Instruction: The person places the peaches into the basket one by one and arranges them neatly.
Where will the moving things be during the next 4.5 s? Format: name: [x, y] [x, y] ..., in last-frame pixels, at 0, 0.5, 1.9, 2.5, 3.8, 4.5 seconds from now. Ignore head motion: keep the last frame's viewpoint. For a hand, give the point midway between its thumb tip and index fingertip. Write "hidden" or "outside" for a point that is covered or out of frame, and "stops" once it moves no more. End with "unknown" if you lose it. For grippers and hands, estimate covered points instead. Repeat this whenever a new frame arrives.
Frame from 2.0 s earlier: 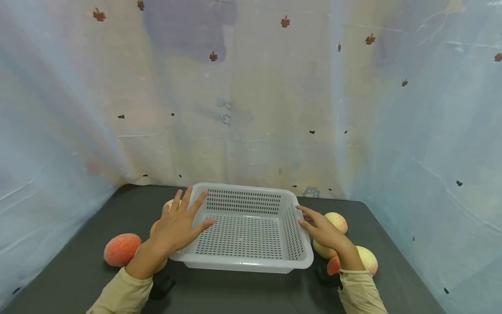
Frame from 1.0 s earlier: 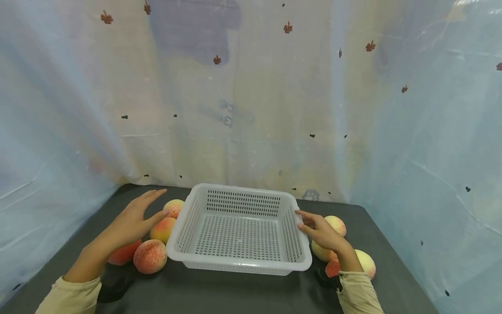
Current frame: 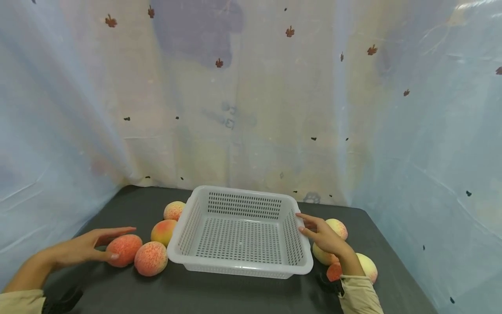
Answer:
red-orange peach: [125, 250] [122, 249] [146, 212] [170, 200] [213, 199] [217, 208]
left hand: [123, 239] [118, 240] [143, 206] [168, 197] [213, 194] [218, 204]

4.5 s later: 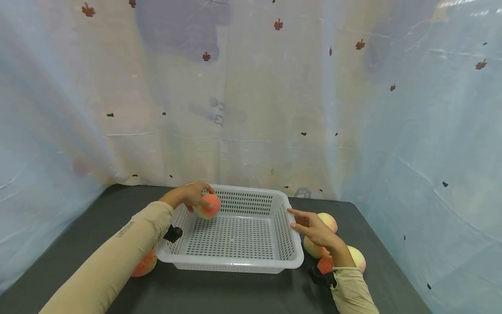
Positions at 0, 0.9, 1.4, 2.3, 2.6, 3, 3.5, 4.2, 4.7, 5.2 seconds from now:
red-orange peach: [207, 206] [202, 213] stops
left hand: [208, 202] [202, 207] [203, 200] [195, 187] [188, 188] [175, 194] [155, 207] [139, 230] [134, 246] [136, 250]

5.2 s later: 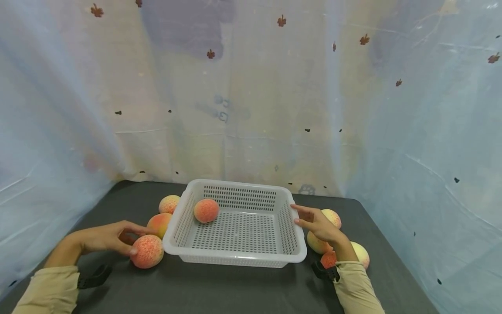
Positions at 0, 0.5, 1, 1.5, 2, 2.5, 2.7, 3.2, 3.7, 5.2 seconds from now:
speckled pink peach: [147, 251] [148, 252] [145, 251] [139, 242] [140, 228] [149, 209] [153, 207] [169, 200] [185, 197] [221, 195]
left hand: [144, 242] [146, 245] [143, 242] [134, 232] [132, 219] [141, 203] [147, 200] [163, 196] [180, 193] [220, 191]

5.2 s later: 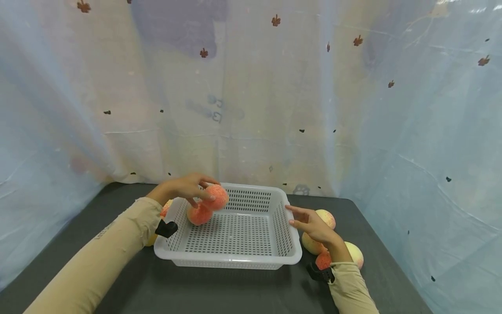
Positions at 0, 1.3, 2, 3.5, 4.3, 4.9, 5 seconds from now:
speckled pink peach: [215, 197] [225, 212] stops
left hand: [214, 192] [225, 208] [221, 196] [188, 182] [163, 186] [151, 194] [150, 195]

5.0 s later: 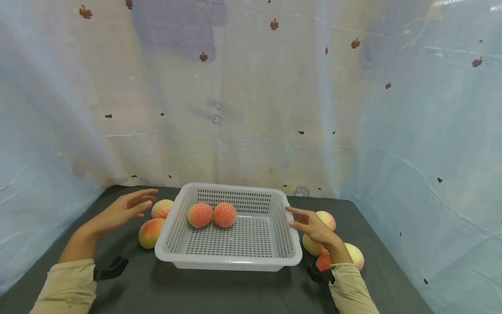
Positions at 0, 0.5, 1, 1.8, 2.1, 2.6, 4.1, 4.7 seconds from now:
yellow peach with red blush: [151, 233] [151, 233] [151, 233] [152, 232] [153, 232] [151, 231] [157, 194] [176, 196]
left hand: [151, 198] [147, 212] [150, 224] [153, 226] [153, 226] [150, 224] [151, 188] [170, 191]

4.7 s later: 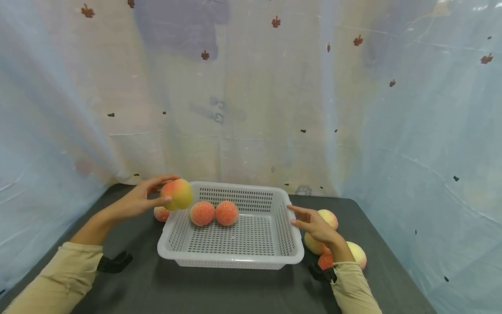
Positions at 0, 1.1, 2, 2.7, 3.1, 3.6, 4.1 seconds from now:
yellow peach with red blush: [177, 194] [195, 212] [199, 224] [198, 231] [197, 235] stops
left hand: [172, 189] [191, 206] [199, 219] [198, 228] [197, 231] [198, 229] [196, 212]

